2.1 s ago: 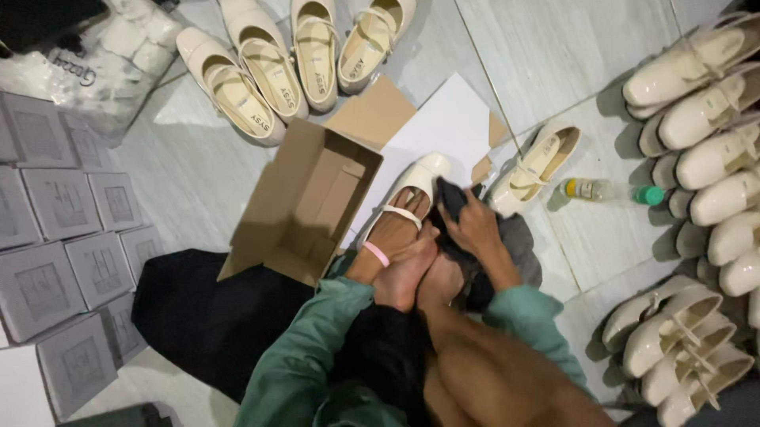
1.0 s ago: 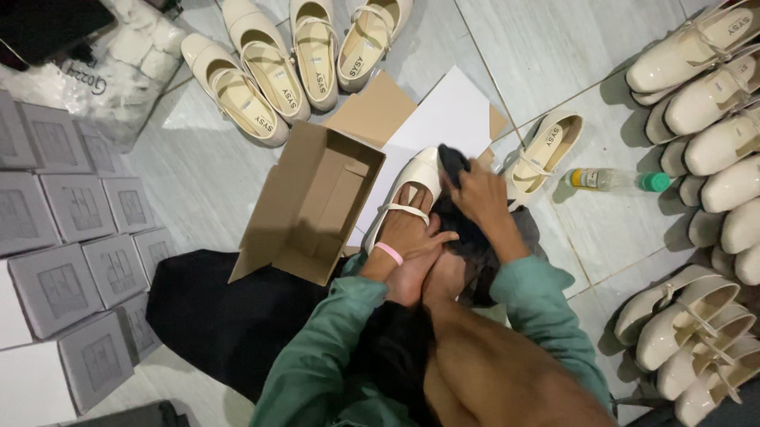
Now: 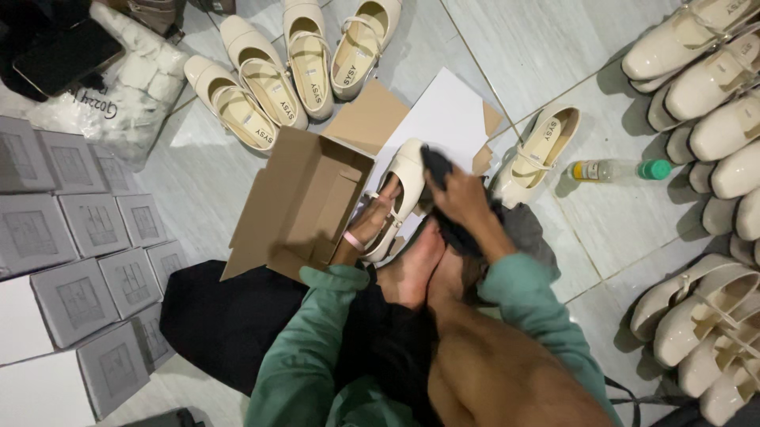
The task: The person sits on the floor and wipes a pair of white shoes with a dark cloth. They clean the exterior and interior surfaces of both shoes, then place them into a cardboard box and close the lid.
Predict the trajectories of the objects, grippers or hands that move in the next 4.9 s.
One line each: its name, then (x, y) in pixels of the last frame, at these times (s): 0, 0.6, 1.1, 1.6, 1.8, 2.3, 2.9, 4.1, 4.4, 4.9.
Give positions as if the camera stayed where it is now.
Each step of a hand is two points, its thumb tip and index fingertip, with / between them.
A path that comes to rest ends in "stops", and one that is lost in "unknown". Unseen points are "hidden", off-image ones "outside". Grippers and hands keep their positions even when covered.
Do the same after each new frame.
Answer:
cream Mary Jane shoe: (398, 196) (414, 198) (422, 200) (423, 197) (424, 199) (426, 202) (429, 205) stops
left hand: (386, 195)/(395, 174) (460, 224)/(431, 183) (450, 218)/(435, 193) (456, 214)/(435, 201) (458, 213)/(438, 178) (454, 220)/(446, 201) (454, 219)/(449, 205) (419, 223)/(443, 217) (427, 226)/(433, 219) (439, 241)/(431, 223)
right hand: (427, 179)/(442, 180) (459, 185)/(471, 185) (451, 210)/(462, 202) (460, 195)/(468, 186) (465, 168)/(476, 162) (461, 179)/(469, 168) (449, 186)/(461, 175) (445, 223)/(464, 222) (439, 233)/(457, 230) (445, 224)/(460, 215)

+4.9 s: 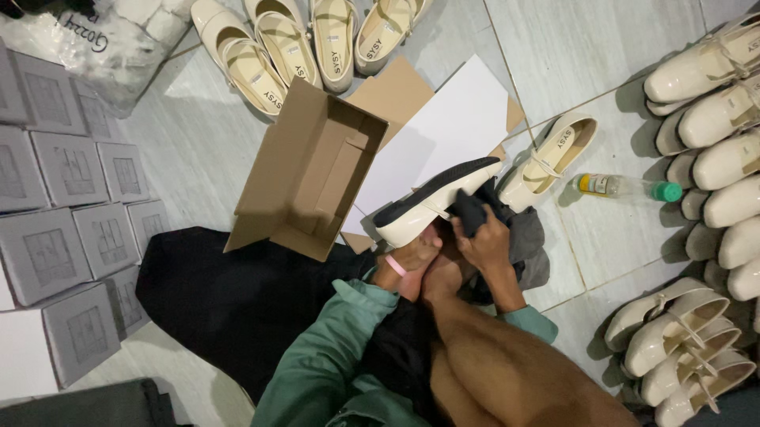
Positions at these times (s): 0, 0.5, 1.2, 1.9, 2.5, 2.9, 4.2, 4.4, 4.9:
cream Mary Jane shoe: (435, 202) (434, 201) (405, 238) (400, 234) (442, 188) (396, 140) (419, 216) (423, 222) (413, 236)
dark cloth: (505, 235) (497, 233) (465, 240) (465, 239) (475, 237) (493, 236) (543, 234) (548, 236) (549, 238)
clear bottle with green cap: (626, 187) (626, 187) (626, 187) (626, 187) (626, 187) (626, 187) (666, 222) (656, 216) (632, 198)
left hand: (441, 235)/(433, 216) (449, 250)/(442, 211) (414, 252)/(410, 244) (416, 252)/(417, 189) (440, 245)/(433, 184) (360, 194)/(378, 131) (321, 201)/(412, 161) (338, 183)/(418, 165) (433, 235)/(421, 176)
right hand: (452, 218)/(466, 212) (439, 223)/(451, 210) (470, 222)/(471, 215) (441, 229)/(449, 219) (467, 217)/(484, 189) (573, 201)/(580, 197) (679, 226)/(658, 233) (690, 226)/(670, 239) (644, 200)/(675, 210)

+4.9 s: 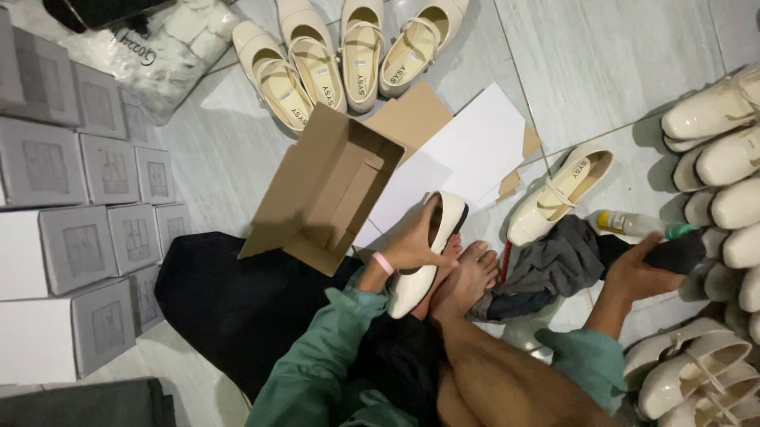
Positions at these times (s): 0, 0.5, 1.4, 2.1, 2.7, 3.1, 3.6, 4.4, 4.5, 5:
cream Mary Jane shoe: (427, 253) (424, 244) (448, 237) (444, 232) (446, 228) (435, 208) (424, 214) (412, 213) (411, 214) (405, 213)
dark cloth: (564, 263) (522, 240) (499, 254) (496, 249) (497, 252) (498, 247) (493, 254) (491, 248) stops
left hand: (448, 253)/(438, 195) (437, 251)/(449, 205) (434, 293)/(461, 241) (419, 268)/(449, 223) (399, 263)/(443, 233) (393, 244)/(431, 226) (364, 237)/(411, 225) (342, 227)/(387, 222) (338, 225)/(381, 221) (334, 225)/(372, 228)
right hand: (663, 230)/(695, 243) (448, 248)/(467, 241) (475, 263)/(482, 249) (469, 264)/(471, 257) (466, 262)/(470, 256) (448, 276)/(449, 272) (459, 297)/(475, 299) (431, 278)/(442, 262) (438, 293)/(452, 280) (427, 247)/(440, 236)

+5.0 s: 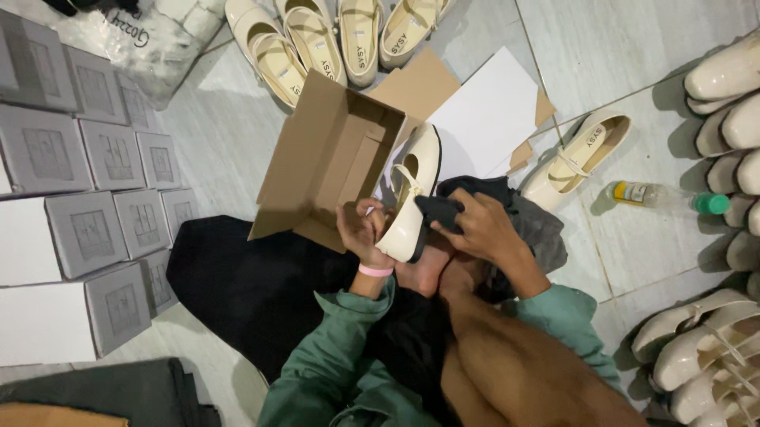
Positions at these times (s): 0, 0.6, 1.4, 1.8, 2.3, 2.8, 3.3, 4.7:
cream Mary Jane shoe: (411, 193) (409, 195) (420, 189) (431, 134) stops
cream Mary Jane shoe: (575, 161) (575, 161) (575, 161) (575, 161) (577, 194) (468, 210) (462, 210) (465, 200)
dark cloth: (499, 223) (492, 229) (498, 217) (630, 259) (601, 261) (567, 241) (574, 228) (548, 210)
clear bottle with green cap: (667, 198) (667, 198) (667, 198) (667, 198) (667, 198) (637, 200) (661, 178) (637, 158)
left hand: (338, 209)/(377, 210) (335, 209)/(373, 211) (392, 230)/(410, 228) (515, 190)/(552, 175) (579, 229)/(575, 200) (465, 221)/(442, 182) (467, 260)/(442, 195) (464, 253)/(453, 238)
right hand: (434, 227)/(447, 215) (448, 270)/(452, 259) (516, 208)/(517, 201) (749, 260)/outside (682, 215)/(708, 225) (686, 196)/(664, 196) (492, 230)/(496, 228) (491, 211)/(507, 203)

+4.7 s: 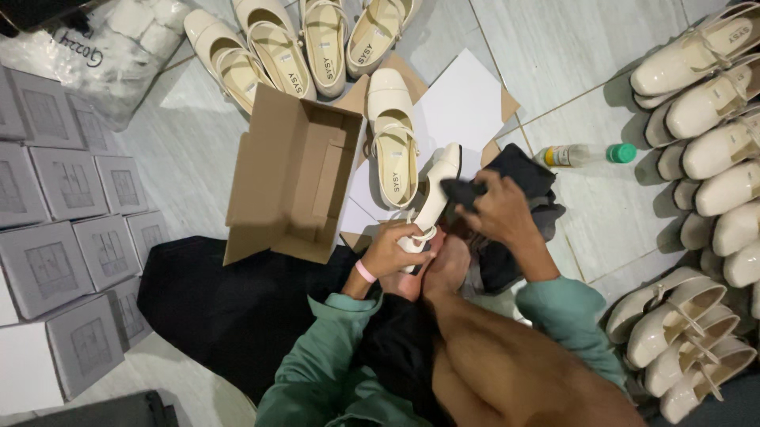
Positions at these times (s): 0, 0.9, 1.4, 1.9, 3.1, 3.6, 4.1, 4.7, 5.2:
cream Mary Jane shoe: (432, 204) (441, 205) (450, 210) (440, 209) (440, 215) (438, 216) (438, 216) (441, 217) (456, 210)
dark cloth: (511, 211) (508, 211) (511, 211) (513, 216) (508, 215) (511, 220) (510, 220) (508, 220) (510, 232)
left hand: (433, 257)/(421, 242) (445, 262)/(442, 230) (479, 237)/(464, 206) (491, 255)/(451, 198) (463, 266)/(457, 245) (474, 249)/(454, 244) (472, 252)/(458, 247) (476, 247)/(457, 203) (481, 240)/(471, 210)
right hand: (457, 214)/(472, 205) (460, 216)/(457, 204) (468, 216)/(470, 202) (482, 202)/(486, 185) (460, 230)/(473, 221) (462, 203)/(474, 196) (467, 202)/(481, 198) (474, 184)/(487, 186) (506, 200)/(497, 201)

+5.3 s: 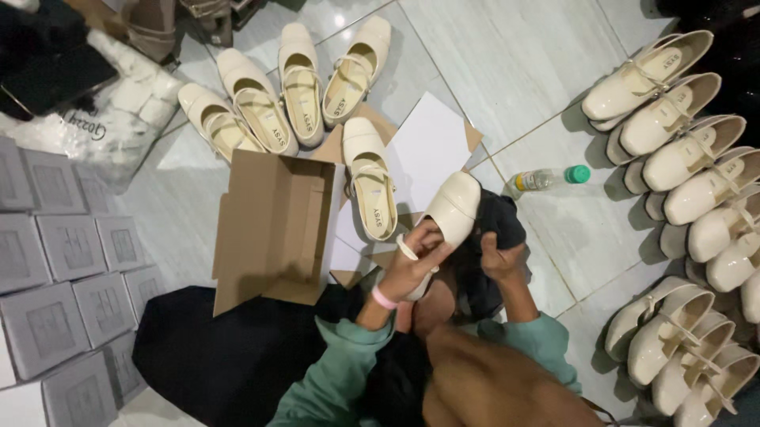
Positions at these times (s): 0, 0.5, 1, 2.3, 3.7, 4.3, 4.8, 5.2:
cream Mary Jane shoe: (441, 230) (431, 248) (410, 246) (422, 228) (448, 241) (398, 228) (390, 231) (391, 232)
dark cloth: (489, 247) (497, 260) (487, 253) (475, 243) (483, 252) (468, 244) (464, 245) (461, 249)
left hand: (449, 250)/(451, 232) (436, 279)/(442, 274) (421, 275)/(435, 269) (398, 255)/(422, 242) (435, 239)/(446, 231) (362, 237)/(379, 230) (359, 240)/(369, 232) (363, 246)/(374, 238)
right hand: (488, 233)/(485, 218) (459, 278)/(494, 266) (481, 259)/(492, 263) (456, 272)/(459, 260) (456, 277)/(476, 273) (406, 263)/(418, 253) (397, 259)/(410, 247) (392, 276)/(416, 269)

